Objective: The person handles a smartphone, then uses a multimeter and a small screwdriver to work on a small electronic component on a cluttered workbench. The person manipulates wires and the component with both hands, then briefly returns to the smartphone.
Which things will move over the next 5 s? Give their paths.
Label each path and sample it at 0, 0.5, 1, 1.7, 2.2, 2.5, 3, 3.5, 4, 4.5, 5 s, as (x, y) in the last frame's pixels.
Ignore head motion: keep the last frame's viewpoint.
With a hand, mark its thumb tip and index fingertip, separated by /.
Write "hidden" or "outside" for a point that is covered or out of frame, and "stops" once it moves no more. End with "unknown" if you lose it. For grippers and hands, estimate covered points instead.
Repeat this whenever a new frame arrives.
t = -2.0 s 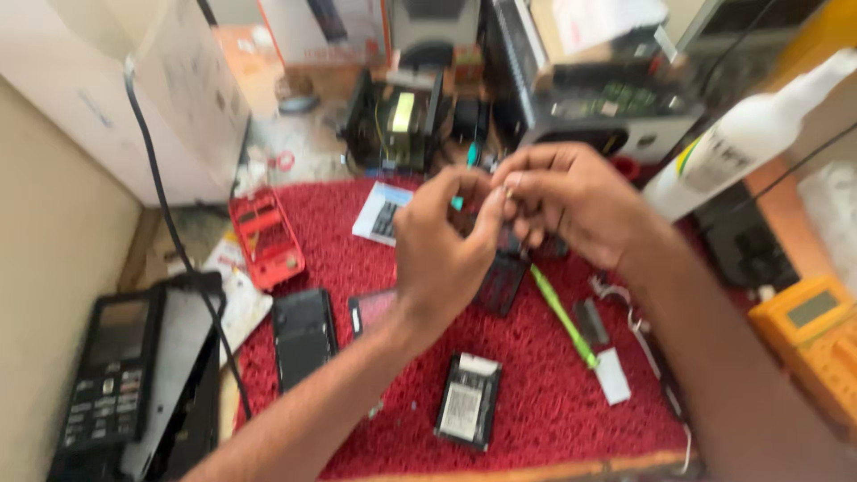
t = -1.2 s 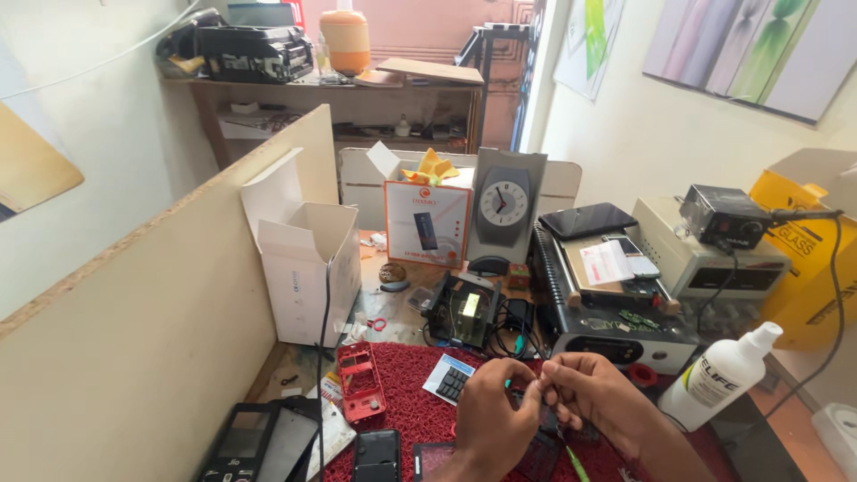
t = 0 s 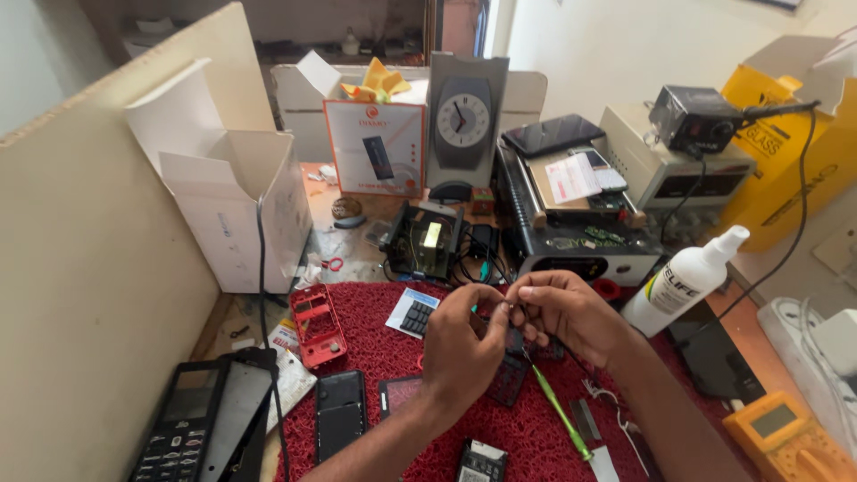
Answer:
right hand: (526, 289)/(513, 301) (521, 302)/(514, 305) (520, 303)/(515, 304) (524, 301)/(518, 304) (524, 306)/(518, 305) stops

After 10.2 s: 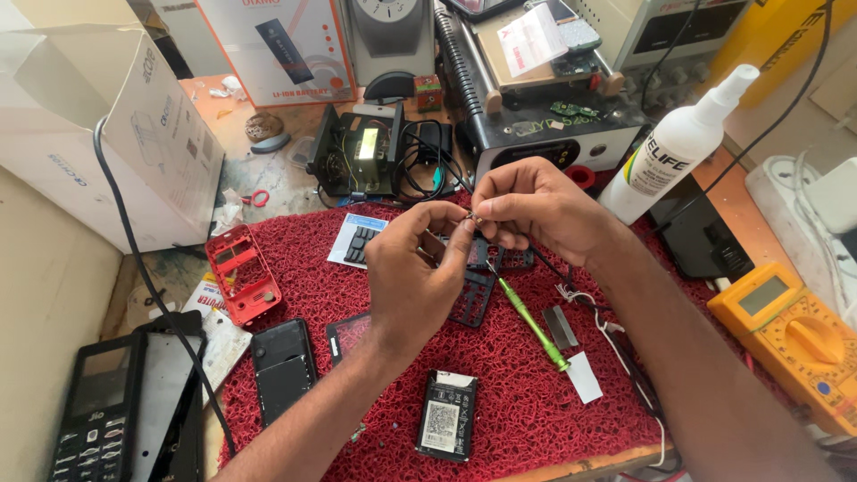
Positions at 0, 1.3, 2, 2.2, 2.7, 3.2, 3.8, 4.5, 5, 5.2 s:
left hand: (469, 224)/(464, 215) (465, 227)/(460, 219) (465, 225)/(460, 219) (467, 226)/(462, 219) (469, 226)/(461, 219) (462, 221)/(457, 217) (469, 230)/(466, 221) (496, 263)/(490, 256) stops
right hand: (483, 209)/(484, 219) (482, 205)/(474, 197) (482, 209)/(471, 200) (483, 209)/(473, 200) (483, 212)/(471, 204) (484, 209)/(471, 204) (494, 179)/(489, 168) (553, 124)/(547, 112) stops

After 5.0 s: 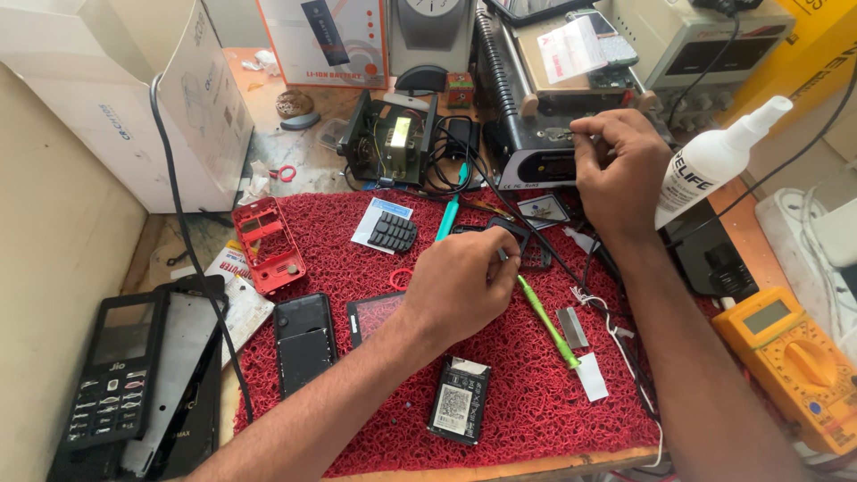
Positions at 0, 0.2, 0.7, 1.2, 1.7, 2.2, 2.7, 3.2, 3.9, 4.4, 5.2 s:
left hand: (512, 264)/(507, 256) (509, 263)/(506, 259) (511, 265)/(506, 260) (512, 266)/(507, 261) (511, 266)/(506, 261) (511, 266)/(506, 262) (507, 260)/(504, 256) (489, 234)/(487, 222) (485, 258)/(478, 214) (493, 257)/(477, 241) (494, 258)/(479, 246)
right hand: (576, 131)/(574, 123) (577, 131)/(575, 124) (580, 131)/(577, 122) (578, 132)/(576, 124) (576, 130)/(574, 123) (578, 133)/(573, 126) (579, 132)/(577, 120) (584, 134)/(583, 111) (541, 202)/(532, 201) (541, 173)/(537, 161) (574, 146)/(573, 142)

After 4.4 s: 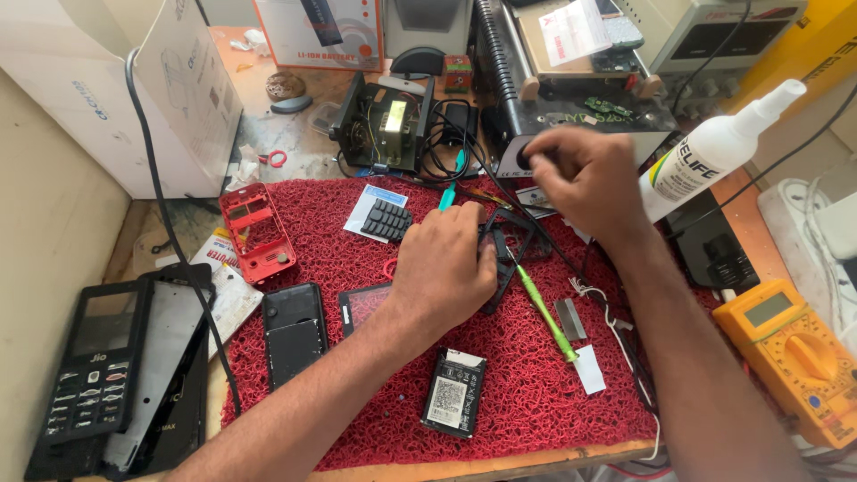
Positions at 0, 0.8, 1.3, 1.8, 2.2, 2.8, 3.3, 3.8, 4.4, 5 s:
left hand: (490, 246)/(473, 230) (490, 247)/(475, 234) (492, 248)/(474, 232) (491, 247)/(474, 230) (492, 248)/(476, 228) (490, 248)/(475, 232) (492, 248)/(475, 229) (491, 248)/(476, 233) (492, 249)/(475, 230) (495, 234)/(492, 211)
right hand: (540, 160)/(536, 147) (574, 132)/(573, 128) (573, 135)/(574, 128) (577, 123)/(576, 118) (578, 128)/(571, 118) (575, 129)/(572, 111) (576, 131)/(574, 114) (582, 135)/(578, 128) stops

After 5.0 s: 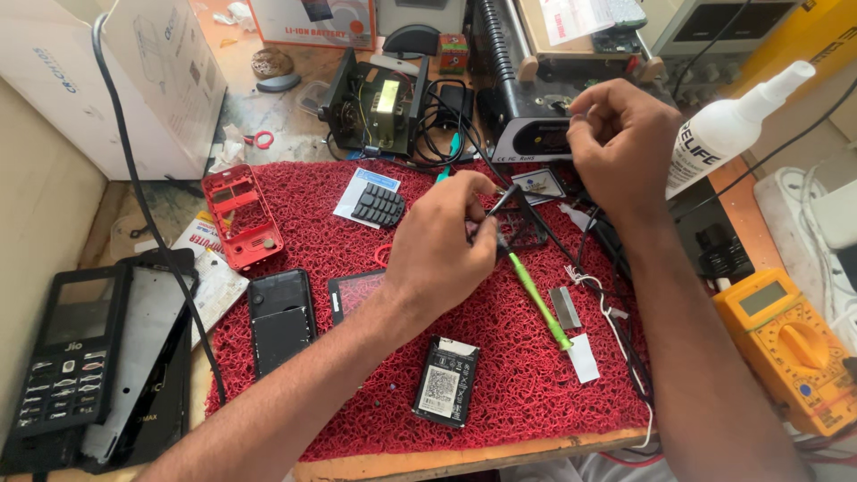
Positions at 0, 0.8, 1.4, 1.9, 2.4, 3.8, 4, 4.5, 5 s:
green screwdriver: (537, 297) (537, 297) (518, 275) (516, 246) (534, 205) (532, 209) (531, 207) (526, 213) (518, 205)
black phone front frame: (495, 230) (479, 198) (486, 204) (486, 195) (469, 186) (464, 189) (461, 187) stops
left hand: (489, 221)/(486, 197) (462, 174)/(458, 155) (463, 166)/(462, 157) (504, 211)/(505, 191) (491, 195)/(479, 169) (454, 186)/(465, 158) stops
right hand: (580, 118)/(574, 110) (517, 182)/(515, 199) (515, 239)/(509, 254) (518, 203)/(512, 207) (519, 180)/(505, 188) (512, 199)/(497, 199) (511, 195)/(497, 197) (503, 218)/(499, 203) (501, 203)/(492, 198)

